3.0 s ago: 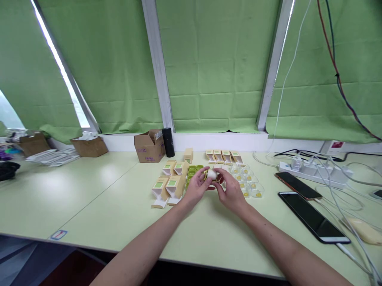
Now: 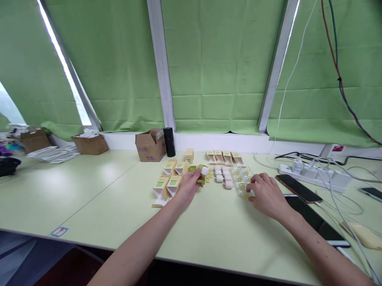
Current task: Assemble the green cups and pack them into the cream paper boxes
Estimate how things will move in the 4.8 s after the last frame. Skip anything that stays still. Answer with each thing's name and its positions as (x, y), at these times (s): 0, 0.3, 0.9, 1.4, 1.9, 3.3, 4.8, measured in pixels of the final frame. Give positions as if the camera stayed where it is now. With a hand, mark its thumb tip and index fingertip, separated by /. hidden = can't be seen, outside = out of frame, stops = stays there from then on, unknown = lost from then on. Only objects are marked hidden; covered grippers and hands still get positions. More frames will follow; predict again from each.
green cup lid with white insert: (202, 171) (202, 170) (201, 168) (200, 169) (201, 169) (208, 172) (210, 174)
clear plastic cup with yellow print: (247, 192) (246, 191) (224, 169) (218, 178) (216, 179) stops
left hand: (201, 167)/(203, 175) (201, 168)/(202, 175) (199, 167)/(203, 172) (198, 167)/(201, 172) (200, 168)/(203, 171) (210, 175)/(208, 171) (214, 179)/(210, 172)
right hand: (253, 195)/(249, 193) (252, 193)/(248, 196) (227, 171)/(228, 162) (223, 175)/(219, 171) (214, 184)/(216, 172) (212, 184)/(215, 176) (212, 184)/(215, 176)

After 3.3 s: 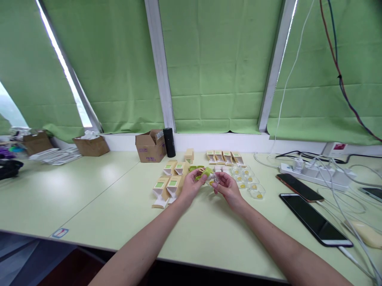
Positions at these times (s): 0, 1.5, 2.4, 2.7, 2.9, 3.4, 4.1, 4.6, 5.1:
green cup lid with white insert: (208, 172) (209, 174) (212, 174) (213, 174) (213, 174) (213, 174) (210, 179) (211, 189) (212, 191)
clear plastic cup with yellow print: (214, 180) (214, 179) (215, 177) (214, 176) (214, 176) (216, 176) (211, 182) (212, 195) (212, 197)
left hand: (209, 175)/(207, 171) (213, 179)/(210, 172) (212, 185)/(210, 171) (211, 184)/(210, 170) (211, 183)/(210, 171) (212, 181)/(208, 171) (211, 186)/(212, 173) (213, 198)/(217, 186) (212, 182)/(214, 174)
right hand: (211, 184)/(215, 176) (211, 184)/(214, 176) (217, 176)/(216, 170) (219, 176)/(216, 171) (219, 176)/(216, 171) (215, 179)/(219, 167) (221, 179)/(224, 167) (226, 177)/(226, 169) (227, 176)/(227, 169)

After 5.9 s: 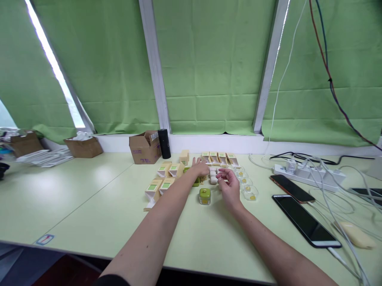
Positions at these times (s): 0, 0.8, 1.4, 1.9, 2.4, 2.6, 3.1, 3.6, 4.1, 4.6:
cream paper box with green label: (206, 158) (201, 141) (219, 165) (215, 165) (201, 179) (200, 179) (188, 164) (193, 171) (197, 174) (198, 173)
left hand: (209, 171)/(209, 170) (195, 155)/(200, 147) (192, 200)/(206, 193) (204, 178)/(202, 161) (192, 179)/(196, 178) (193, 181)/(196, 178) (192, 176)/(188, 164) (191, 173)/(187, 164) (193, 174)/(192, 167) (200, 184)/(198, 171)
right hand: (219, 177)/(219, 171) (218, 173)/(219, 169) (219, 166)/(216, 168) (213, 175)/(216, 164) (215, 180)/(217, 165) (216, 180)/(216, 167) (215, 180)/(215, 168) (211, 182)/(207, 171) (210, 181)/(204, 174) (208, 182)/(206, 172)

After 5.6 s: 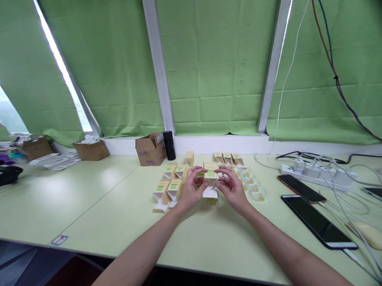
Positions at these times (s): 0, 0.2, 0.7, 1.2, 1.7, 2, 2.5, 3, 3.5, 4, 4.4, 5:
left hand: (209, 181)/(208, 172) (210, 181)/(208, 173) (211, 182)/(208, 172) (217, 197)/(209, 166) (210, 185)/(206, 168) (209, 184)/(204, 169) (208, 183)/(204, 170) (207, 184)/(203, 171) (210, 182)/(206, 170) stops

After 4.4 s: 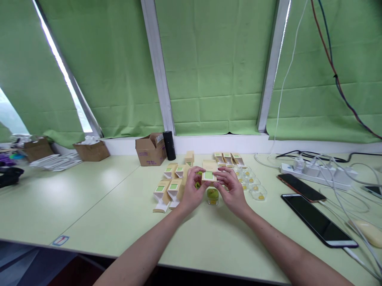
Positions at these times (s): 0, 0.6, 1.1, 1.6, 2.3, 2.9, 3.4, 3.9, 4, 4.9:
green cup lid with white insert: (213, 194) (213, 194) (213, 194) (213, 194) (221, 188) (221, 189) (221, 189) (223, 177) (226, 171) (214, 180)
clear plastic cup with yellow print: (213, 201) (213, 201) (213, 201) (213, 201) (220, 194) (221, 194) (220, 195) (222, 182) (224, 176) (211, 185)
cream paper box with green label: (209, 172) (205, 172) (202, 168) (200, 169) (208, 185) (209, 192) (209, 193) (208, 194) (209, 194) (211, 197)
left hand: (210, 180)/(205, 172) (209, 180)/(206, 166) (206, 176)/(200, 165) (202, 174)/(193, 165) (204, 191)/(203, 178) (207, 195)/(206, 176) (207, 183)/(212, 180) (202, 182)/(208, 173) (202, 182)/(208, 173) (201, 189)/(210, 173)
right hand: (215, 182)/(213, 175) (213, 183)/(209, 173) (212, 190)/(209, 171) (212, 191)/(207, 185) (224, 193)/(221, 188) (224, 194)/(222, 188) (225, 194)/(222, 188) (225, 181)/(225, 176) (226, 176)/(227, 170) (217, 185)/(213, 176)

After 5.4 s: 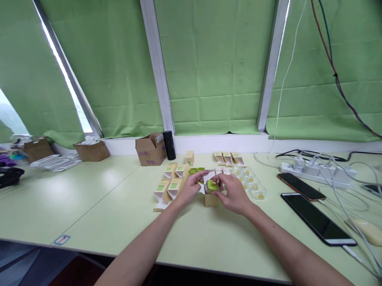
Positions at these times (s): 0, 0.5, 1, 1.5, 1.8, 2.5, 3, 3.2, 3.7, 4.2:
left hand: (199, 189)/(209, 173) (200, 189)/(209, 172) (200, 190)/(210, 173) (200, 189)/(210, 173) (201, 187)/(210, 174) (208, 187)/(210, 174) stops
right hand: (215, 191)/(213, 185) (214, 186)/(211, 188) (214, 187)/(212, 191) (215, 185)/(213, 188) (222, 178)/(218, 179) (222, 180)/(219, 176) (221, 181)/(219, 176) (219, 183)/(217, 177) (215, 185)/(216, 177) (215, 185)/(215, 178)

